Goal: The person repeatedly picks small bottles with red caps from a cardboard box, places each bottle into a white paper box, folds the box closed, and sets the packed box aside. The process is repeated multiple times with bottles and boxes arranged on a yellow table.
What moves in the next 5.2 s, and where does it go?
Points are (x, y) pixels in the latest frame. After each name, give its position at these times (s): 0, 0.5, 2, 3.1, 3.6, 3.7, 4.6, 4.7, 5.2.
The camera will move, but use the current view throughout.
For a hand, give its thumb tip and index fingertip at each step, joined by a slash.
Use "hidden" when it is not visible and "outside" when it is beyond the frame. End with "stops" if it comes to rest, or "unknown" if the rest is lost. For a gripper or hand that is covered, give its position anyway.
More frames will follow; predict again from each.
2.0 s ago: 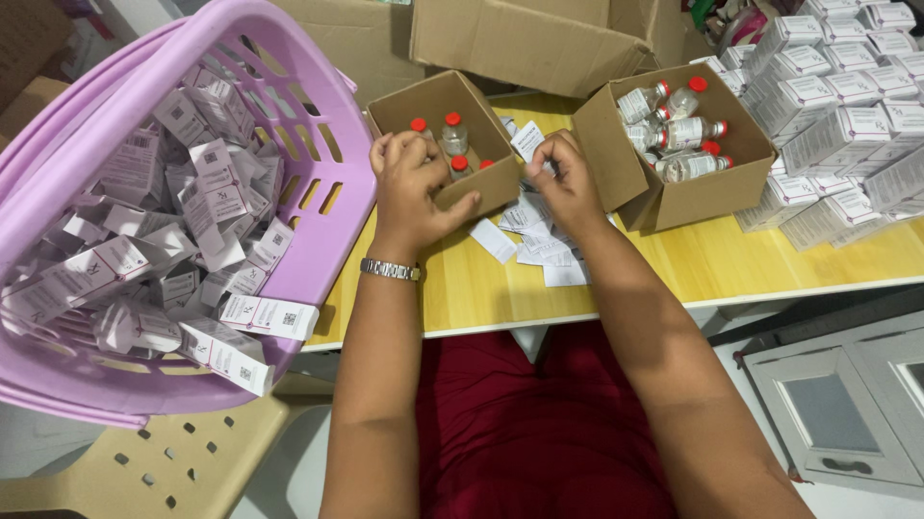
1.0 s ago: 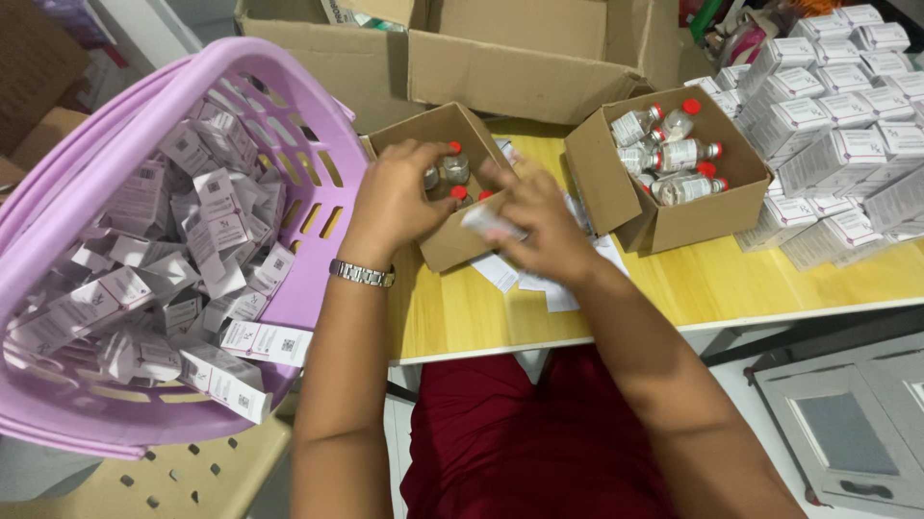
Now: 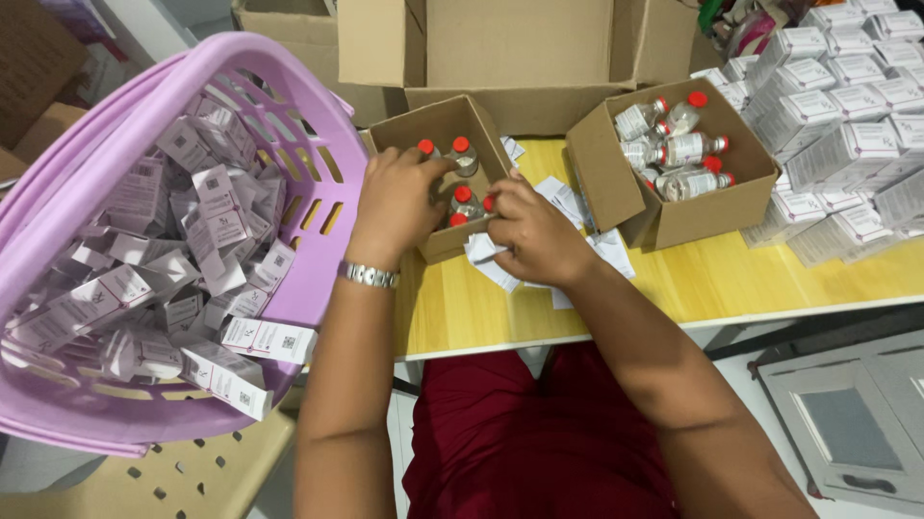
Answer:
glass bottle with red cap: (466, 202) (452, 201) (449, 263) stops
white printed paper box: (219, 208) (219, 208) (219, 208) (239, 151) (457, 196) (481, 191) (486, 238) (485, 238) (477, 228)
folded white leaflet: (484, 249) (478, 226) (501, 226) (516, 210) hidden hidden hidden hidden hidden
left hand: (445, 203)/(455, 170) (443, 197)/(449, 183) (360, 214)/(348, 196) (269, 194)/(219, 158) (449, 236)/(433, 236) (471, 231)/(457, 228) (523, 254)/(465, 202) (525, 257)/(457, 206) (495, 238)/(471, 242)
right hand: (498, 248)/(501, 242) (483, 237)/(486, 224) (506, 243)/(485, 219) (494, 209)/(509, 206) (472, 264)/(508, 142) (462, 242)/(497, 131) (469, 283)/(497, 180) (479, 289)/(519, 181) (500, 289)/(500, 235)

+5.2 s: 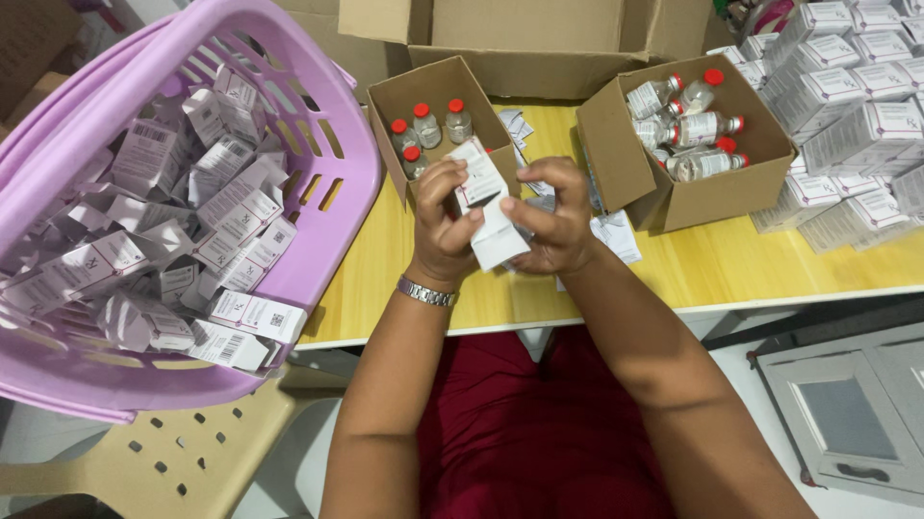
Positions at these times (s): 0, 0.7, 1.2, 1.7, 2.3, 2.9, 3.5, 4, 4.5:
glass bottle with red cap: (455, 235) (455, 235) (455, 235) (455, 235) (461, 232) (445, 242) (416, 220) (435, 169) (415, 179)
white printed paper box: (484, 199) (468, 176) (462, 179) (427, 177) (363, 166) (397, 154) (396, 159) (390, 170) (393, 176)
left hand: (502, 211)/(477, 213) (494, 200)/(485, 209) (504, 204)/(498, 198) (471, 191)/(388, 187) (319, 169)/(335, 148) (373, 174)/(352, 137) (397, 182)/(365, 147) (405, 186)/(360, 156) (390, 197)/(358, 160)
right hand: (506, 262)/(508, 206) (512, 211)/(511, 196) (501, 220)/(505, 199) (523, 178)/(524, 176) (463, 249)/(485, 222) (463, 225)/(453, 207) (430, 201)/(425, 185) (459, 151)/(459, 132) (408, 195)/(426, 164)

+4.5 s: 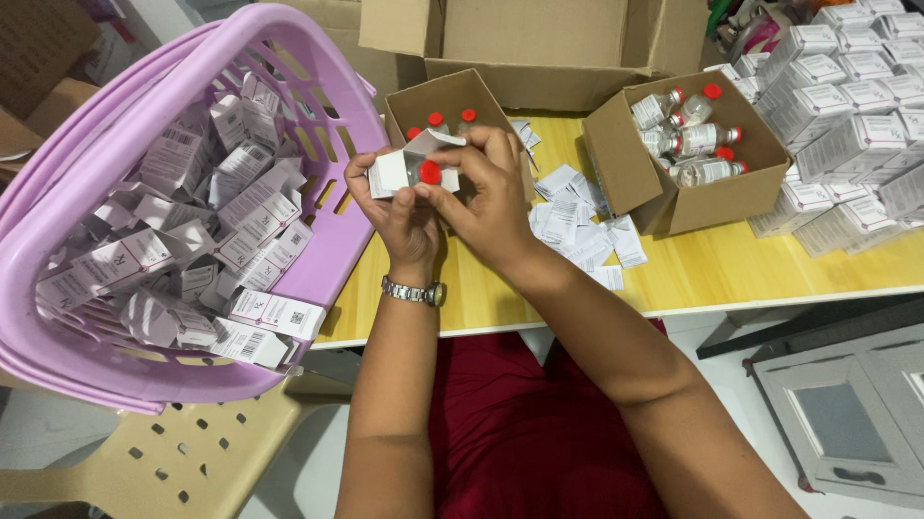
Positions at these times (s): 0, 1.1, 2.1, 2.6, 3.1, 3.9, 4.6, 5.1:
white printed paper box: (404, 172) (404, 174) (413, 180) (417, 181) (417, 168) (432, 167) (448, 174) (443, 178)
folded white leaflet: hidden (519, 221) (439, 169) (436, 170) (424, 156) hidden hidden hidden
left hand: (402, 192)/(368, 156) (399, 195)/(366, 155) (422, 204)/(377, 162) (428, 203)/(387, 158) (377, 179)/(378, 148) (429, 190)/(420, 145) (452, 200)/(435, 156) (434, 203)/(423, 157)
right hand: (421, 190)/(439, 160) (526, 227)/(531, 217) (466, 181)/(462, 167) (452, 179)/(444, 171) (457, 178)/(456, 166) (464, 190)/(445, 170) (491, 183)/(486, 168) (510, 181)/(492, 170)

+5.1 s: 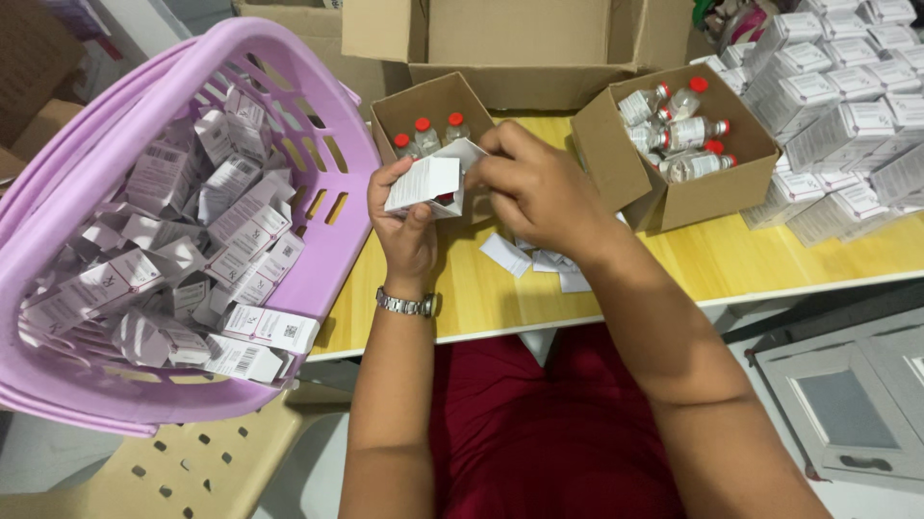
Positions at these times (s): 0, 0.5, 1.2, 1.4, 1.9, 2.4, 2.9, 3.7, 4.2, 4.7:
white printed paper box: (429, 183) (431, 182) (423, 178) (426, 178) (427, 169) (466, 171) (569, 136) (813, 221) stops
left hand: (420, 208)/(408, 163) (426, 210)/(409, 162) (413, 205)/(405, 157) (424, 208)/(410, 159) (419, 200)/(406, 154) (458, 215)/(419, 165) (481, 225)/(429, 155) (475, 208)/(439, 162) (483, 190)/(471, 185) (458, 188)/(450, 188)
right hand: (495, 184)/(476, 174) (462, 184)/(479, 153) (445, 213)/(442, 164) (456, 188)/(454, 159) (439, 212)/(441, 177) (491, 198)/(504, 174) (591, 156)/(607, 131) (816, 230)/(818, 217) (649, 218)/(646, 205) (528, 196)/(533, 195)

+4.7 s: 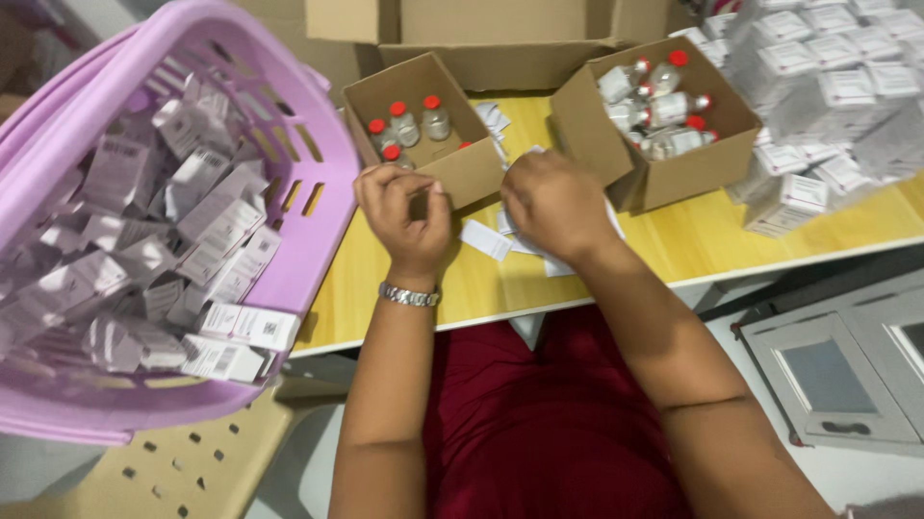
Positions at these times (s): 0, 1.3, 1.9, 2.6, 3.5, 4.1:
glass bottle with red cap: (396, 159) (388, 103) (420, 236) stops
white printed paper box: (221, 203) (221, 203) (221, 203) (199, 206) (469, 128) (492, 150)
left hand: (437, 186)/(428, 187) (374, 92)/(371, 83) (429, 230)/(409, 223) (238, 227)/(204, 194) (492, 148)/(453, 104) (493, 164)/(480, 132)
right hand: (508, 192)/(513, 191) (432, 204)/(439, 165) (431, 196)/(434, 159) (427, 199)/(434, 156) (479, 164)/(476, 125) (525, 125)/(508, 76)

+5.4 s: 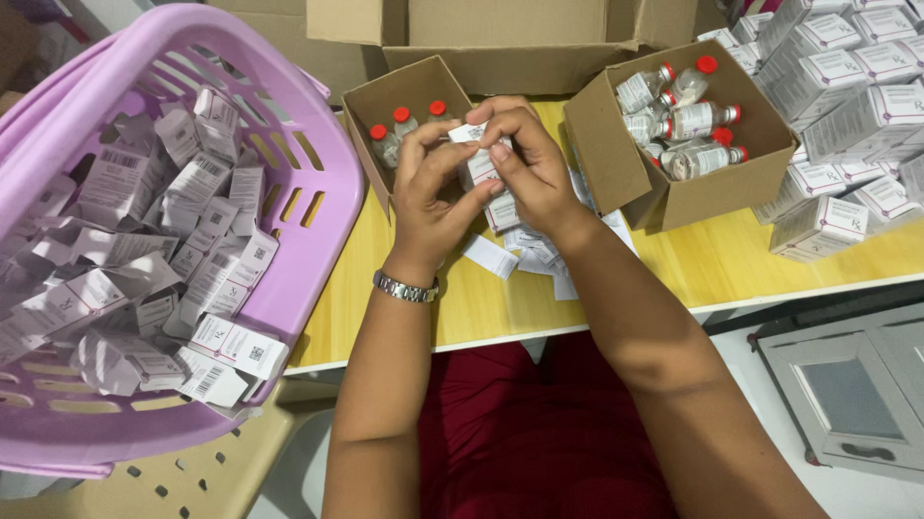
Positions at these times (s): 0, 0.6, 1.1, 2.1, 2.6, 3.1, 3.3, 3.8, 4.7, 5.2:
glass bottle with red cap: (427, 256) (427, 256) (433, 265) (523, 226) (574, 219) (532, 259) (536, 264) (519, 255) hidden hidden
white printed paper box: (488, 176) (350, 140) (300, 101) (447, 276) (489, 300) (500, 308) (501, 306) (493, 292) (490, 288) (482, 283)
folded white leaflet: (491, 257) (491, 257) (495, 251) (504, 239) (535, 227) (497, 271) (498, 276) (484, 265) (483, 258) (485, 230)
left hand: (501, 183)/(475, 143) (323, 149)/(296, 144) (335, 147)/(287, 122) (459, 286)/(419, 244) (492, 312)/(477, 302) (491, 310)/(472, 306) (493, 311)/(478, 306) (499, 301)/(468, 289) (483, 291)/(474, 281) (499, 285)/(465, 245)
right hand: (495, 149)/(485, 145) (449, 208)/(466, 175) (437, 263)/(434, 245) (511, 244)/(512, 219) (541, 228)/(546, 216) (509, 275)/(510, 259) (513, 272)/(512, 254) (497, 269)/(502, 244) (507, 243)/(495, 239) (527, 222)/(509, 219)

